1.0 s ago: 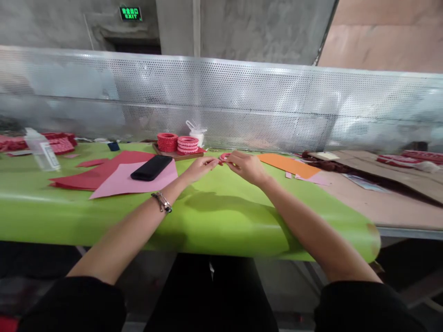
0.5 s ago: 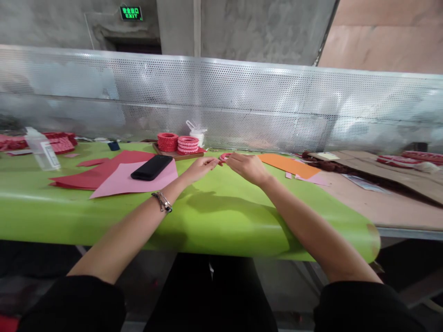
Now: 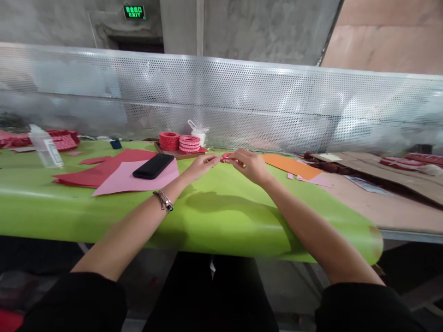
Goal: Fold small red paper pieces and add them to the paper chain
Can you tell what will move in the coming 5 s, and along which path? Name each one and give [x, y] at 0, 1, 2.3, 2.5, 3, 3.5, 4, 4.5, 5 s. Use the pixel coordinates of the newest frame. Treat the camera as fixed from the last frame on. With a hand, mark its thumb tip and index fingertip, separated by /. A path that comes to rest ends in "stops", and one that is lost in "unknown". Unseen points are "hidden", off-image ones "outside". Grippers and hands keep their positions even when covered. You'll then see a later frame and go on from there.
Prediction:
pink and red paper chain: [221, 160] [220, 162] [222, 169] [222, 170] [225, 173] [224, 171] [224, 170] [223, 183] [225, 185]
left hand: [220, 159]/[222, 163] [221, 163]/[225, 164] [223, 171]/[227, 170] [223, 172]/[227, 171] [226, 178]/[228, 175] [228, 175]/[231, 172] [226, 174]/[228, 170] [214, 185]/[219, 178] [219, 185]/[220, 185]
right hand: [230, 159]/[226, 159] [229, 162]/[226, 164] [232, 173]/[230, 171] [229, 174]/[229, 173] [236, 175]/[236, 174] [234, 174]/[235, 171] [230, 173]/[231, 169] [236, 189]/[232, 183] [230, 186]/[229, 187]

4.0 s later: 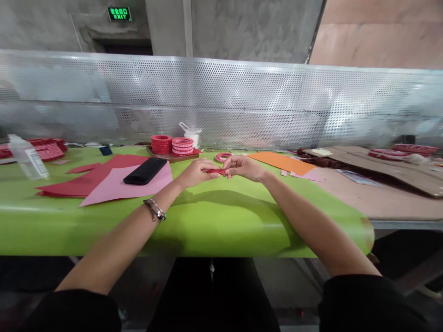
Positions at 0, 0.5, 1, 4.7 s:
pink and red paper chain: [217, 172] [218, 183] [218, 183] [223, 175]
left hand: [220, 175]/[222, 171] [209, 187]/[214, 180] [213, 186]/[215, 186] unknown
right hand: [223, 174]/[224, 170] [231, 190]/[227, 184] [225, 186]/[224, 188] [232, 181]/[227, 182]

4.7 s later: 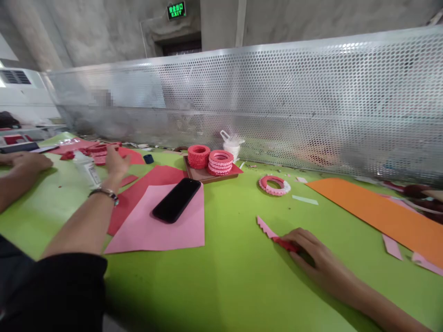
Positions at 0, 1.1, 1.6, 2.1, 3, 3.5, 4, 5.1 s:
pink and red paper chain: [274, 237] [286, 250] stops
small red paper piece: hidden [244, 207] [257, 193] [253, 196] [262, 187] [263, 251] [263, 244] [269, 247]
small red paper piece: hidden hidden [198, 167] [172, 174] [130, 183] stops
right hand: [288, 249]/[278, 245] [241, 211]/[245, 211] [253, 194]/[255, 196] [251, 199]/[253, 203] [257, 193]/[257, 197] [281, 233]/[265, 215] [278, 247]/[270, 245] [274, 231]/[272, 228]

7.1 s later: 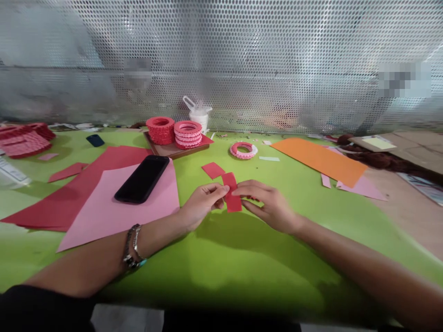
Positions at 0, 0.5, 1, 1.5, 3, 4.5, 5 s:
small red paper piece: [232, 193] [239, 201] [239, 201] [237, 194] [238, 212] [229, 201] [230, 200]
left hand: [231, 188]/[227, 198] [233, 195]/[229, 207] [237, 201]/[239, 210] [235, 194]/[234, 204] [240, 208]/[242, 227] [238, 204]/[231, 202] [239, 207]/[235, 203]
right hand: [241, 198]/[232, 194] [241, 196]/[243, 207] [239, 197]/[243, 206] [241, 191]/[240, 191] [241, 204]/[238, 211] [242, 207]/[238, 209] [238, 199]/[241, 200]

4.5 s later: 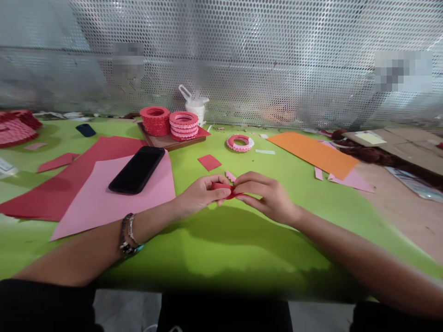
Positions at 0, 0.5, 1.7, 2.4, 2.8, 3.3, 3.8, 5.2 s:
small red paper piece: [225, 191] [226, 190] [236, 198] [229, 193] [230, 196] [231, 201] [227, 192] [226, 187]
left hand: [234, 193]/[227, 192] [235, 197]/[231, 193] [235, 199]/[231, 207] [230, 186]/[230, 193] [231, 189]/[228, 195] [232, 194]/[229, 201] [229, 182]/[229, 190] [232, 192]/[233, 201]
right hand: [238, 196]/[234, 198] [234, 189]/[237, 190] [238, 185]/[240, 187] [242, 197]/[239, 202] [235, 208]/[231, 195] [232, 197]/[237, 207] [231, 203]/[229, 189] [234, 189]/[237, 192]

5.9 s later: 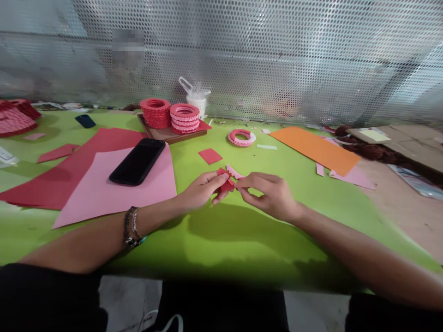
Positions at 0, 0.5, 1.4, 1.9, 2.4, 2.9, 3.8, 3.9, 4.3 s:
small red paper piece: [225, 183] [225, 181] [230, 186] [231, 191] [229, 189] [231, 192] [232, 190] [230, 189] [232, 184]
left hand: [230, 175]/[225, 193] [233, 182]/[224, 197] [231, 182]/[226, 199] [234, 187]/[228, 204] [235, 187]/[226, 204] [235, 187]/[229, 206] [234, 194]/[237, 208] [237, 197]/[234, 205] [236, 191]/[237, 201]
right hand: [240, 188]/[235, 192] [241, 196]/[234, 196] [238, 191]/[237, 184] [240, 197]/[237, 193] [239, 199]/[237, 199] [238, 197]/[239, 194] [239, 186]/[235, 190] [240, 186]/[237, 189] [235, 187]/[236, 188]

